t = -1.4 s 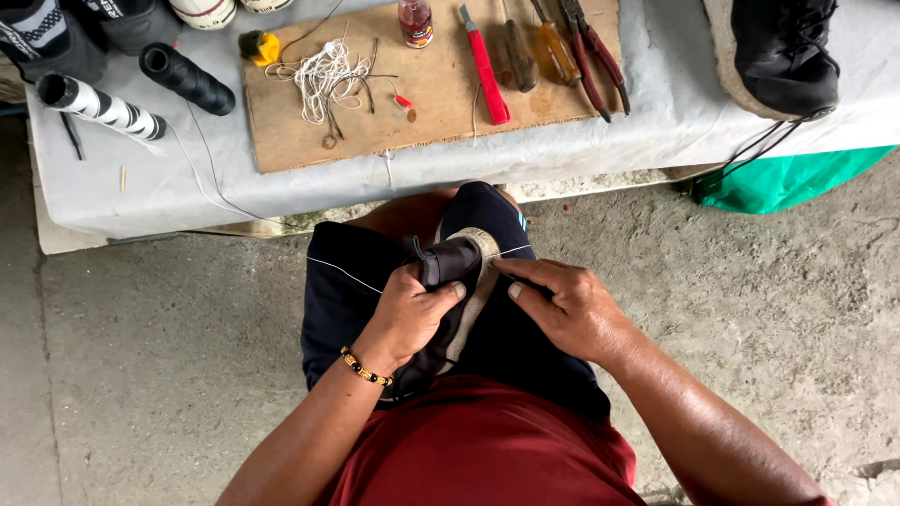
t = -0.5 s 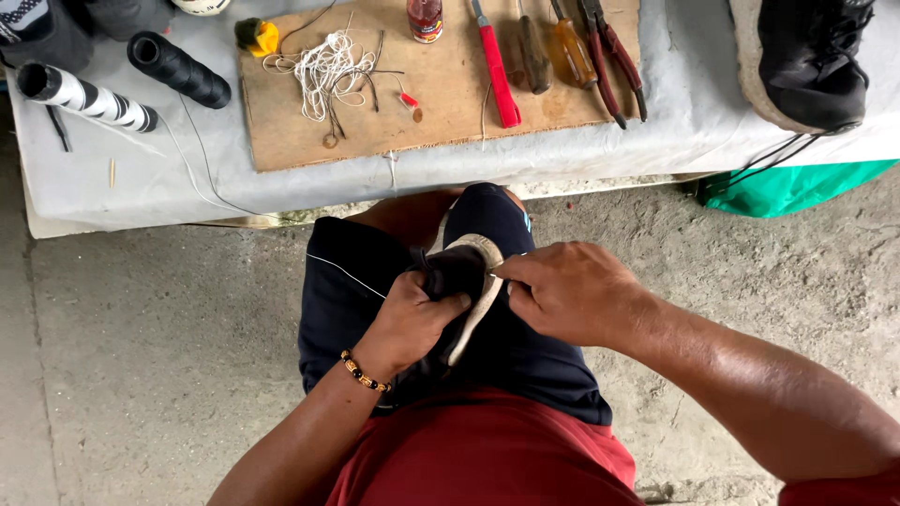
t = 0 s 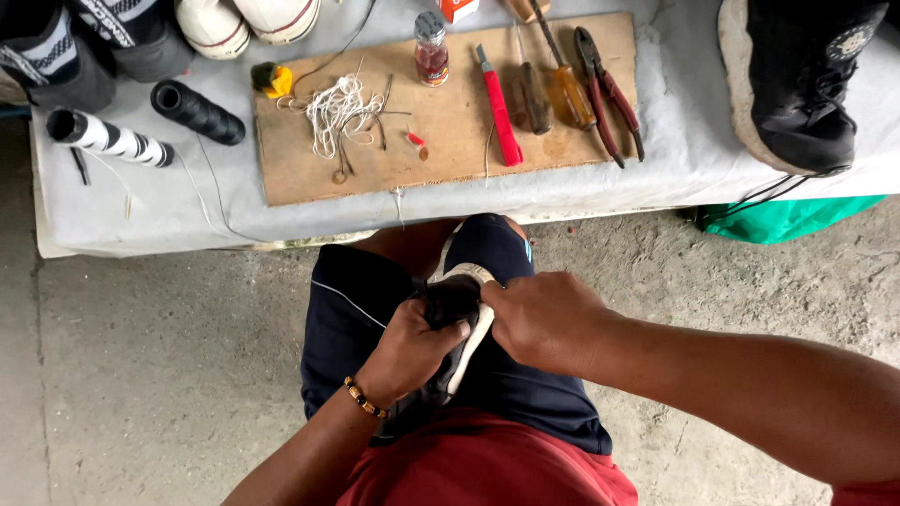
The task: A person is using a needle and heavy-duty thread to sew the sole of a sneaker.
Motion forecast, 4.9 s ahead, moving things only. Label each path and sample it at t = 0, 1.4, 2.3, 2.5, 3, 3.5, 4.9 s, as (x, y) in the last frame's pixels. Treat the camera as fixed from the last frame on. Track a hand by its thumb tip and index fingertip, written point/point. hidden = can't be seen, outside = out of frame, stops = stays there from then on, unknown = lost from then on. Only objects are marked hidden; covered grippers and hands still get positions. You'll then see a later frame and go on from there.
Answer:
black sneaker with white sole: (447, 340) (428, 349) (451, 339) (453, 341) (451, 345) (455, 334) (450, 361)
black-handled stitching awl: hidden (516, 301) (510, 302) (510, 303) (509, 307) (518, 314) (547, 307)
white sewing thread: (354, 305) (404, 305) (371, 319) (371, 320) (363, 318) (361, 324) (339, 329)
left hand: (464, 321)/(460, 341) (386, 329)/(388, 325) (449, 331)/(462, 328) (446, 333)/(462, 324) (449, 336)/(458, 329) (450, 332)/(458, 327) (425, 346)/(433, 326)
right hand: (499, 313)/(497, 302) (511, 313)/(515, 295) (493, 302)/(513, 299) (490, 303)/(510, 300) (505, 309)/(511, 300) (499, 311)/(496, 318) (530, 306)/(526, 290)

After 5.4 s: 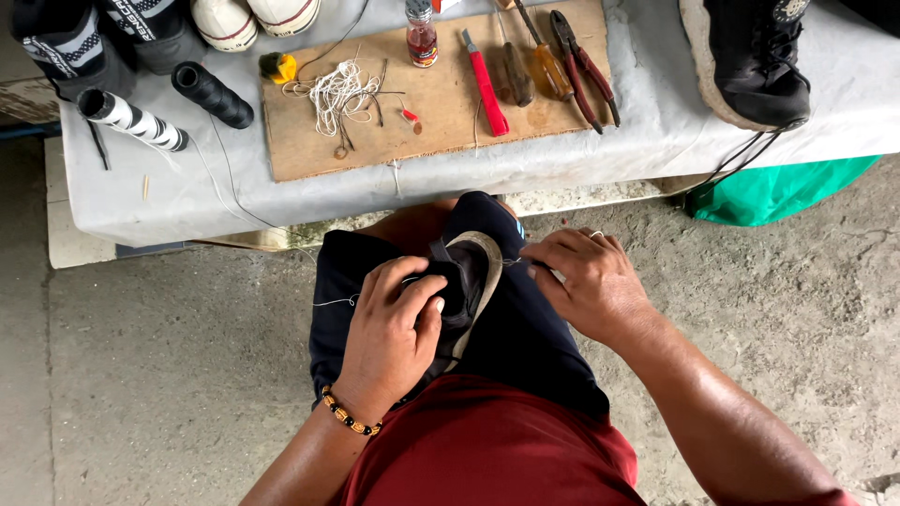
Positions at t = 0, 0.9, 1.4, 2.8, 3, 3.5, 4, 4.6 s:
black sneaker with white sole: (450, 309) (454, 322) hidden (450, 311) (433, 323) (457, 291) (449, 305) (433, 317)
black-handled stitching awl: (543, 266) (572, 332) (540, 266) (548, 290) (551, 293) (511, 272) (507, 269) (503, 270)
white sewing thread: (349, 299) (359, 300) (532, 273) (519, 255) (521, 256) (351, 292) (333, 282) (422, 290)
left hand: (436, 299)/(444, 281) (475, 231)/(486, 222) (527, 253)/(540, 244) (444, 285)/(433, 280) (430, 287)/(408, 307) (448, 297)/(442, 300) (437, 289)/(409, 301) (407, 301)/(381, 329)
right hand: (529, 268)/(523, 255) (550, 345)/(546, 327) (511, 255)/(515, 260) (529, 261)/(513, 250) (560, 254)/(545, 277) (476, 276)/(515, 266) (474, 273)/(504, 270) (476, 272)/(504, 272)

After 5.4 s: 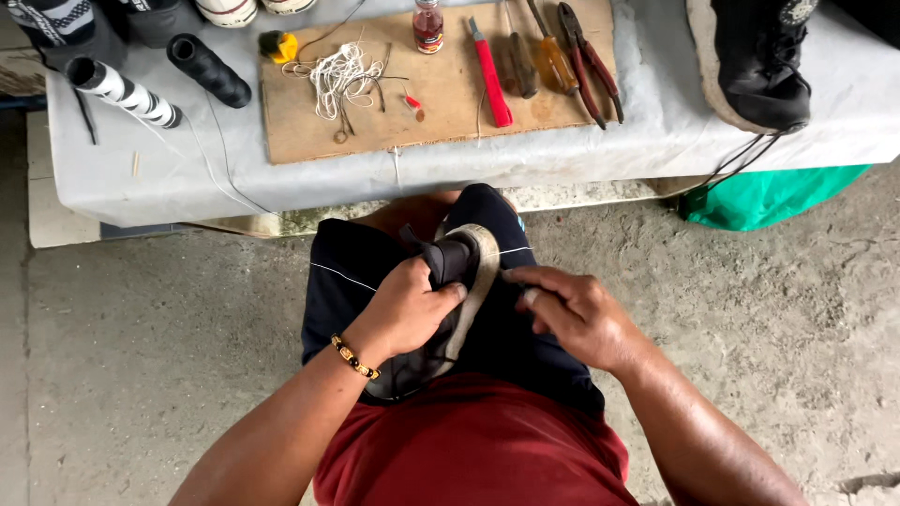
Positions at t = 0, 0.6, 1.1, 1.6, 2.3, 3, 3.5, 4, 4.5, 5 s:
black-handled stitching awl: (526, 287) (522, 281) (518, 278) (499, 271) (500, 265) stops
white sewing thread: (349, 278) (349, 278) (349, 278) (349, 278) (349, 278) (330, 267) (421, 271) (348, 279) (349, 281) (403, 305)
left hand: (462, 296)/(456, 289) (470, 283)/(474, 257) (467, 281)/(475, 253) (457, 291)/(466, 270) (454, 289)/(441, 295) (435, 264)/(404, 270) (396, 284)/(413, 253) (433, 282)/(432, 295) (443, 286)/(446, 291) (425, 309)/(414, 269)
right hand: (537, 289)/(512, 270) (510, 276)/(492, 255) (510, 276)/(492, 257) (502, 278)/(497, 265) (491, 276)/(498, 269) (498, 266)/(498, 252) (496, 268)/(508, 252) (490, 265)/(507, 259) stops

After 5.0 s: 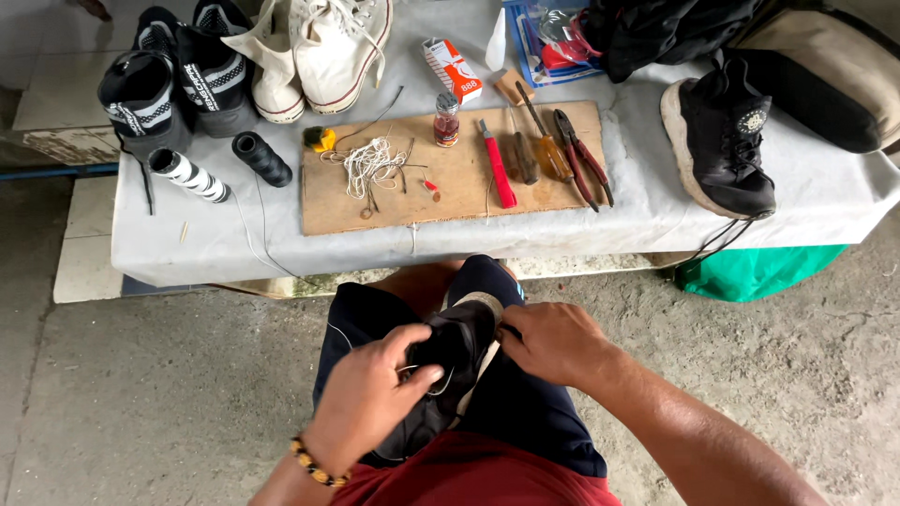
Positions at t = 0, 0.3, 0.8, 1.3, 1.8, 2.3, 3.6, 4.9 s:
black sneaker with white sole: (444, 368) (437, 373) (457, 370) (454, 374) (454, 377) (461, 359) (436, 374) (456, 369)
black-handled stitching awl: (508, 330) (511, 330) (511, 328) (507, 330) (507, 331) (541, 322) (511, 342) (541, 340)
white sewing thread: (415, 370) (390, 337) (356, 348) (363, 350) (363, 351) (365, 352) (404, 339) (364, 332)
left hand: (437, 374)/(428, 335) (363, 339)/(366, 341) (457, 350)/(457, 354) (454, 350)/(458, 366) (461, 362)/(468, 355) (462, 352)/(473, 348) (362, 337)/(368, 320) (448, 348)/(449, 323)
right hand: (499, 333)/(509, 332) (503, 334)/(515, 335) (501, 335)/(521, 336) (496, 326)/(506, 325) (502, 331)/(499, 325) (502, 330)/(552, 325) (488, 350)/(503, 332) (532, 341)/(527, 327)

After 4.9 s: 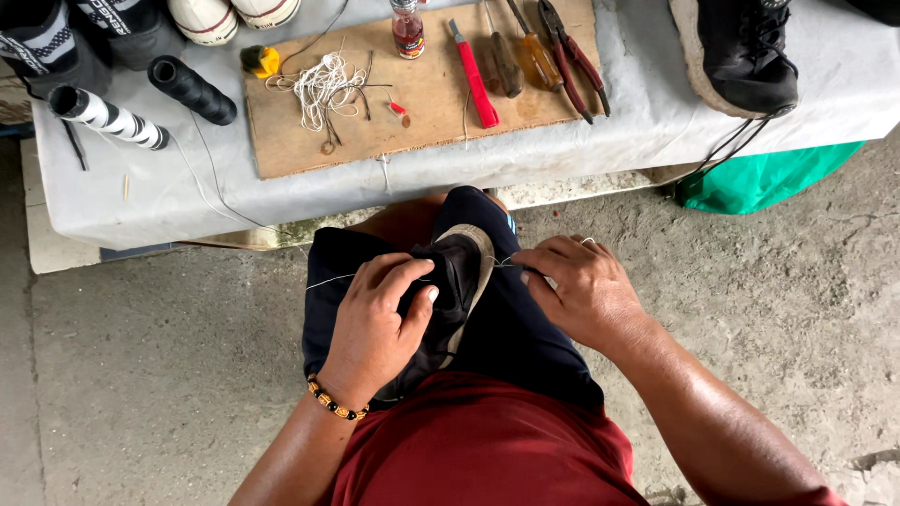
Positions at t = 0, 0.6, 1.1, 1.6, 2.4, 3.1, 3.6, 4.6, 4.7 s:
black sneaker with white sole: (442, 309) (435, 298) (445, 318) (445, 310) (446, 299) (424, 322) (449, 286) (439, 294) (441, 292)
black-handled stitching awl: (532, 271) (576, 293) (607, 381) (540, 280) (608, 255) (546, 292) (499, 269) (561, 251) (570, 255)
white sewing thread: (340, 278) (526, 275) (535, 309) (530, 276) (530, 227) (511, 261) (340, 283) (505, 259) (510, 249)
left hand: (431, 288)/(430, 262) (507, 285)/(512, 258) (482, 238)/(488, 240) (530, 270)/(540, 253) (437, 291)/(436, 284) (426, 289)/(409, 323) (440, 303)/(431, 298) (467, 316)/(444, 285) (464, 315)/(435, 309)
right hand: (522, 273)/(516, 259) (575, 308)/(542, 301) (574, 415)/(551, 366) (513, 282)/(517, 273) (581, 241)/(589, 188) (533, 255)/(535, 286) (463, 275)/(501, 267) (529, 238)/(531, 246) (542, 250)/(552, 232)

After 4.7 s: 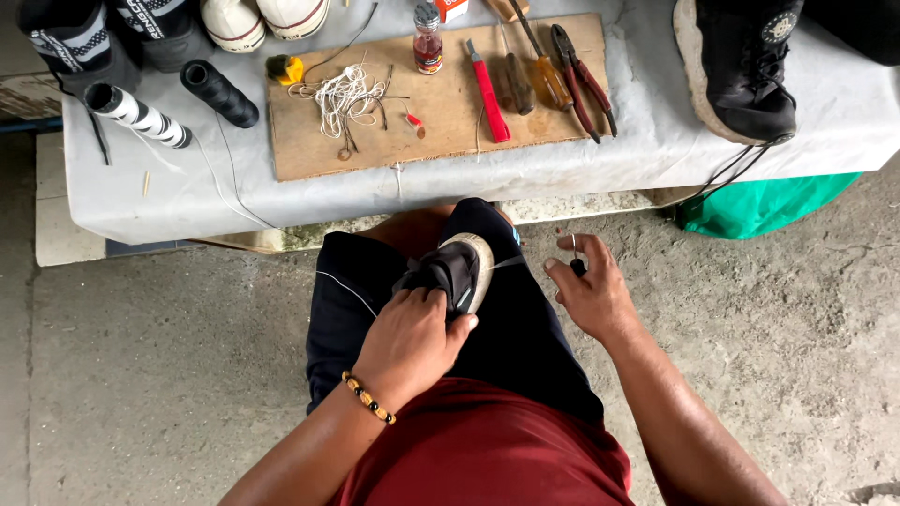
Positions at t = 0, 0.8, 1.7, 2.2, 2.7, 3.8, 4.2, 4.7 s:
black sneaker with white sole: (450, 298) (448, 330) (452, 329) (454, 329) (455, 329) (447, 334) (442, 332) (432, 327)
black-handled stitching awl: (577, 267) (529, 299) (522, 297) (512, 295) (497, 291) hidden hidden (440, 253)
white sewing thread: (517, 260) (357, 287) stops
left hand: (472, 321)/(443, 314) (459, 302)/(451, 296) (460, 315)/(464, 309) (462, 316)/(469, 301) (459, 316)/(470, 294) (453, 305)/(453, 271) (457, 297)/(453, 273) (417, 299)/(410, 275)
right hand: (550, 262)/(559, 245) (517, 297)/(498, 271) (509, 293)/(494, 274) (512, 295)/(497, 278) (500, 299)/(501, 292) (483, 282)/(479, 273) (469, 282)/(466, 262) (441, 266)/(435, 253)

